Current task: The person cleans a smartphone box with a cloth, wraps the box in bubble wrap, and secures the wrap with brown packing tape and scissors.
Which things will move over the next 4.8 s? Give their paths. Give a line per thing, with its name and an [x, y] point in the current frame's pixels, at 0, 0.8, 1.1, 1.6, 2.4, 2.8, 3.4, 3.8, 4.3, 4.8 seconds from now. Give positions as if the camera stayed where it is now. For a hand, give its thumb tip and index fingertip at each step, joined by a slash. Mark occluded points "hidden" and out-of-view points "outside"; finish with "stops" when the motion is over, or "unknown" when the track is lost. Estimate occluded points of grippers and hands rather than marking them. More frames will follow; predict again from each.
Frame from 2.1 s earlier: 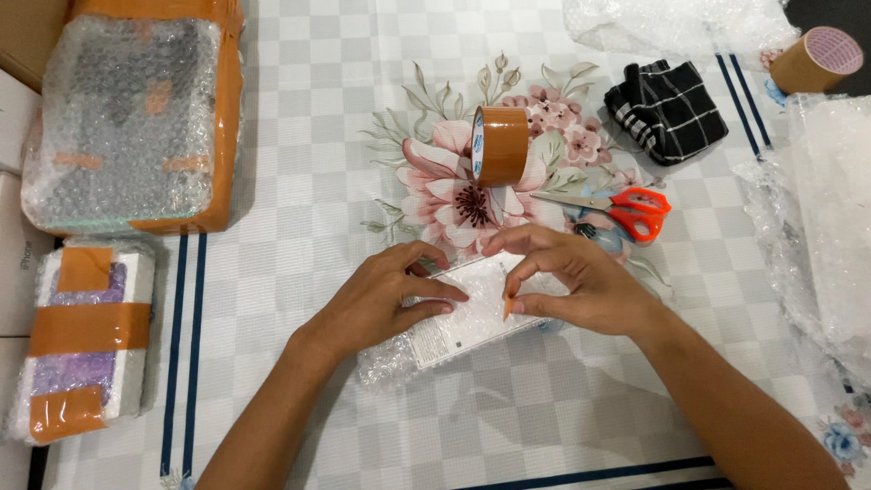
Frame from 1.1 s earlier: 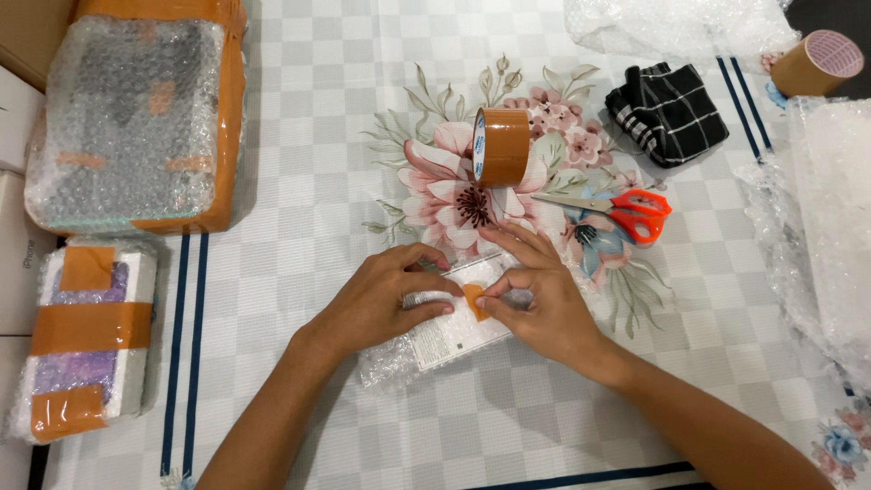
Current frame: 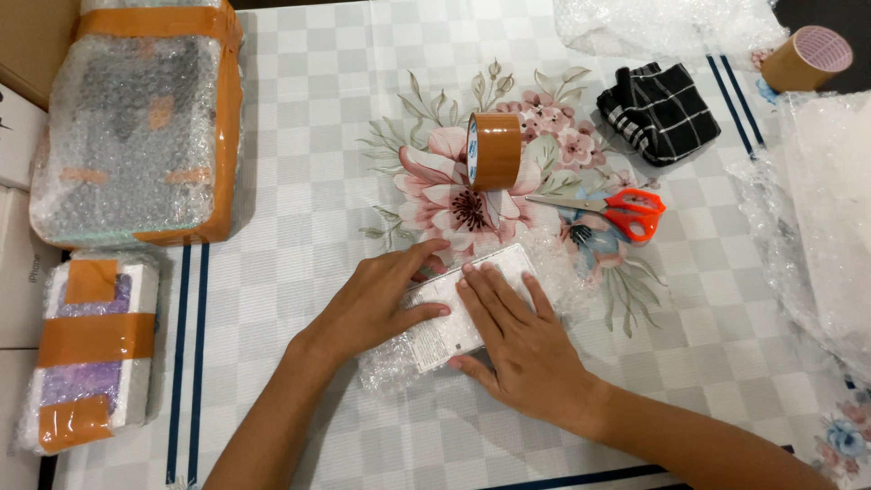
bubble-wrapped smartphone box: [470, 309] [468, 322] [468, 324] [483, 321] [492, 353] [493, 359] stops
small piece of brown tape: [470, 305] [466, 313] [464, 317] [481, 318] [490, 350] [489, 351] stops
left hand: [449, 312]/[447, 247] [457, 337]/[433, 266] [442, 285]/[401, 260] [456, 269]/[435, 232] [474, 282]/[471, 260] [467, 291]/[479, 283] [457, 274]/[430, 231] [428, 259]/[437, 258] [437, 261]/[435, 266] [464, 287]/[461, 279]
right hand: [449, 360]/[460, 285] [484, 323]/[469, 267] [525, 271]/[538, 215] [525, 262]/[520, 229] [507, 276]/[496, 253] [502, 289]/[493, 273] [496, 287]/[535, 217] [513, 262]/[504, 257] [513, 280]/[491, 274] [491, 311]/[490, 284]

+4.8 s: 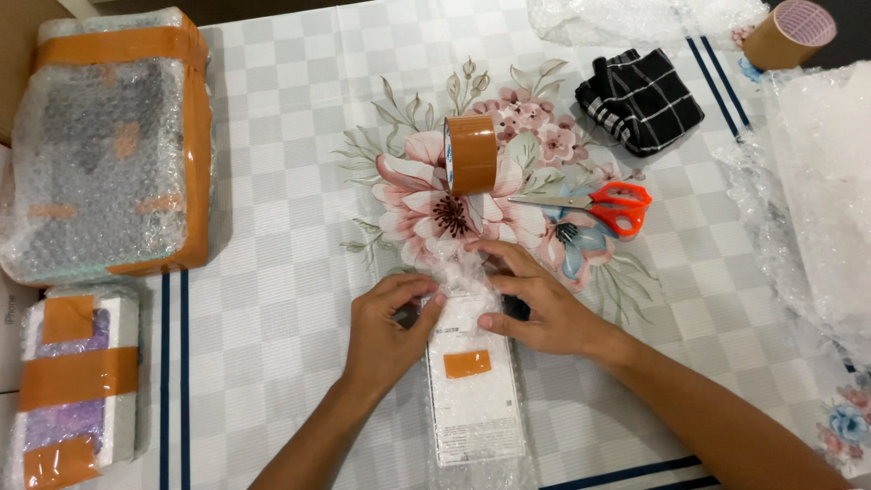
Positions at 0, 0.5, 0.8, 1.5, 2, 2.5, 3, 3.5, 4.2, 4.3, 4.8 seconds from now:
bubble-wrapped smartphone box: [471, 373] [473, 376] [472, 377] [479, 377] [503, 352] [429, 285] [403, 263] [387, 253] [380, 246] [383, 252] [390, 276]
small piece of brown tape: [467, 363] [467, 365] [467, 365] [478, 367] [506, 350] [415, 278] [400, 262] [377, 252] [373, 244] [376, 250] [383, 275]
left hand: [444, 298]/[440, 290] [448, 294]/[435, 283] [444, 291]/[410, 242] [451, 294]/[418, 256] [495, 350]/[487, 298] [406, 272]/[393, 245] [390, 255]/[361, 240] [387, 250]/[359, 231] [367, 244]/[351, 229] [368, 247]/[353, 232] [372, 279]/[352, 249]
right hand: [472, 321]/[470, 293] [521, 261]/[495, 232] [495, 294]/[482, 210] [505, 294]/[503, 277] [540, 266]/[529, 225] [583, 264]/[500, 216] [475, 300]/[481, 224] [526, 256]/[510, 262] [535, 205]/[540, 209] [563, 128]/[559, 132] [443, 85]/[449, 48]

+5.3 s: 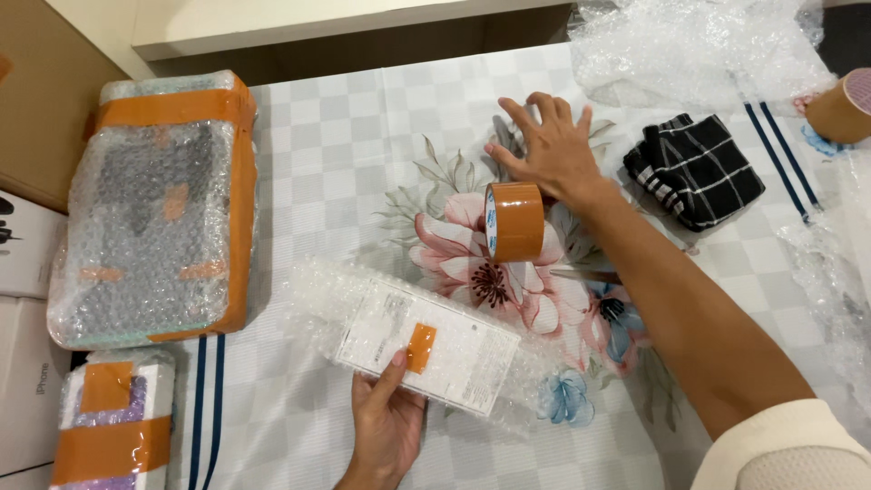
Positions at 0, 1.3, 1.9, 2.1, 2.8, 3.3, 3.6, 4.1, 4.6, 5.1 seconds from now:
bubble-wrapped smartphone box: [427, 348] [432, 345] [463, 343] [489, 368] [531, 401] [545, 426] [555, 421] [556, 434] stops
small piece of brown tape: [421, 347] [422, 341] [454, 339] [483, 369] [524, 414] [547, 444] [563, 443] [570, 458] [567, 457] [561, 454]
left hand: [403, 353]/[389, 317] [403, 344]/[405, 327] [439, 356]/[424, 311] [448, 411]/[431, 348] outside/[410, 421] [521, 364]/[486, 306] [482, 319]/[492, 271] [526, 342]/[510, 358] [539, 340]/[529, 344] [539, 339]/[536, 323]
right hand: [488, 148]/[502, 100] [585, 366]/[570, 341] [658, 398]/[568, 305] [583, 391]/[573, 307] [594, 356]/[596, 288] [575, 349]/[600, 297] [572, 325]/[587, 301] [568, 338]/[577, 292] [561, 343]/[570, 290] [563, 339]/[579, 307]

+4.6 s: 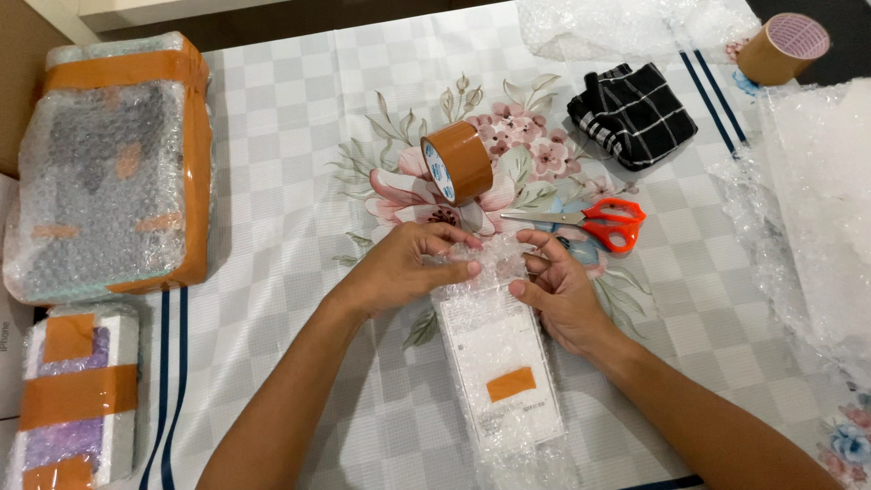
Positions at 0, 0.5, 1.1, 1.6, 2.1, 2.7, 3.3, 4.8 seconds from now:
left hand: [478, 273]/[471, 280] [480, 275]/[479, 263] [459, 261]/[471, 262] [458, 255]/[466, 274] [440, 239]/[435, 212] [461, 304]/[452, 276] [470, 298]/[465, 287] [478, 304]/[461, 296]
right hand: [508, 285]/[517, 237] [511, 282]/[527, 254] [496, 306]/[493, 260] [499, 307]/[493, 268] [490, 317]/[486, 278] [503, 313]/[497, 265] [514, 292]/[486, 284] [485, 303]/[493, 285]

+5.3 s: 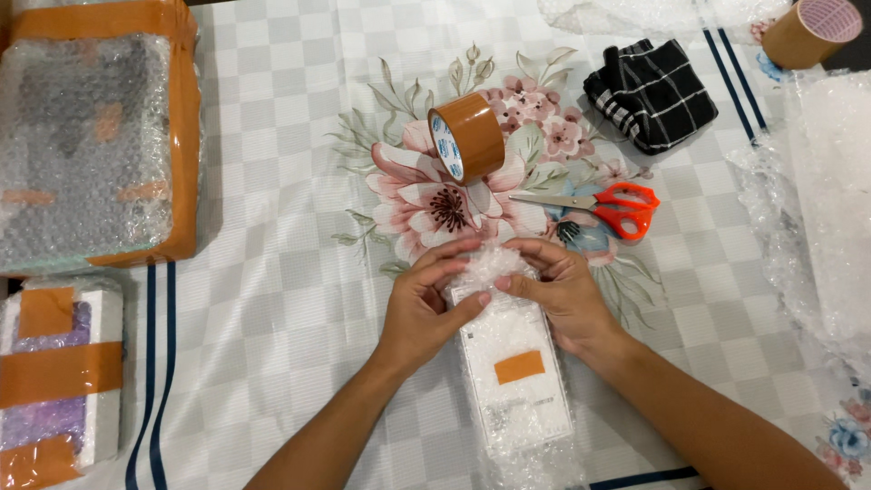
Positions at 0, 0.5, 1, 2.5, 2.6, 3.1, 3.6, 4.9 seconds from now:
bubble-wrapped smartphone box: [513, 359] [512, 360] [511, 360] [537, 307] [527, 306] [504, 315] [499, 327] [509, 318]
brown packing tape roll: [467, 139] [467, 139] [467, 139] [467, 139] [467, 139] [467, 139] [467, 139] [504, 164]
left hand: [495, 297]/[478, 268] [472, 294]/[480, 276] [490, 273]/[488, 258] [480, 367]/[487, 365] [478, 427]/[468, 367] [432, 347]/[430, 335] [441, 351]/[434, 279] [427, 85]/[510, 107]
right hand: [496, 281]/[504, 245] [500, 295]/[490, 284] [504, 301]/[502, 307] [493, 359]/[487, 334] [476, 363]/[467, 340] [453, 378]/[438, 346] [544, 382]/[464, 336] [530, 155]/[545, 172]

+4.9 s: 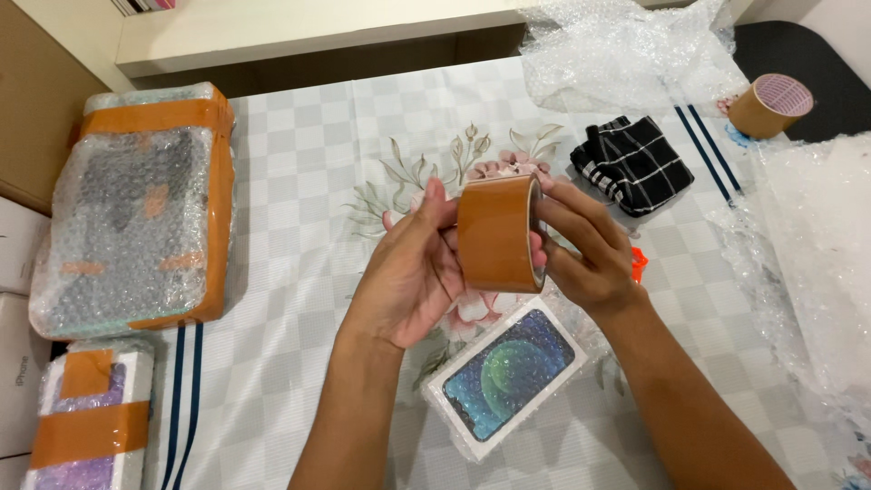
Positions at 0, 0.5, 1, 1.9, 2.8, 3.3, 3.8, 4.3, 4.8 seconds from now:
brown packing tape roll: [499, 234] [520, 209] [537, 230] [550, 240] [497, 246] [494, 267] [486, 276] [493, 260] [490, 264]
left hand: [432, 178]/[501, 192] [501, 234]/[529, 230] [514, 254]/[521, 213] [557, 279]/[567, 256] [454, 214]/[464, 221] [451, 254]/[457, 242] [416, 270]/[462, 236] [426, 237]/[441, 236] [455, 245]/[461, 231]
right hand: [521, 229]/[535, 241] [593, 224]/[556, 214] [583, 212]/[554, 215] [578, 220]/[567, 242] [471, 300]/[486, 275] [481, 312]/[486, 287] [471, 302]/[500, 305] [483, 295]/[477, 269] [481, 304]/[491, 289]

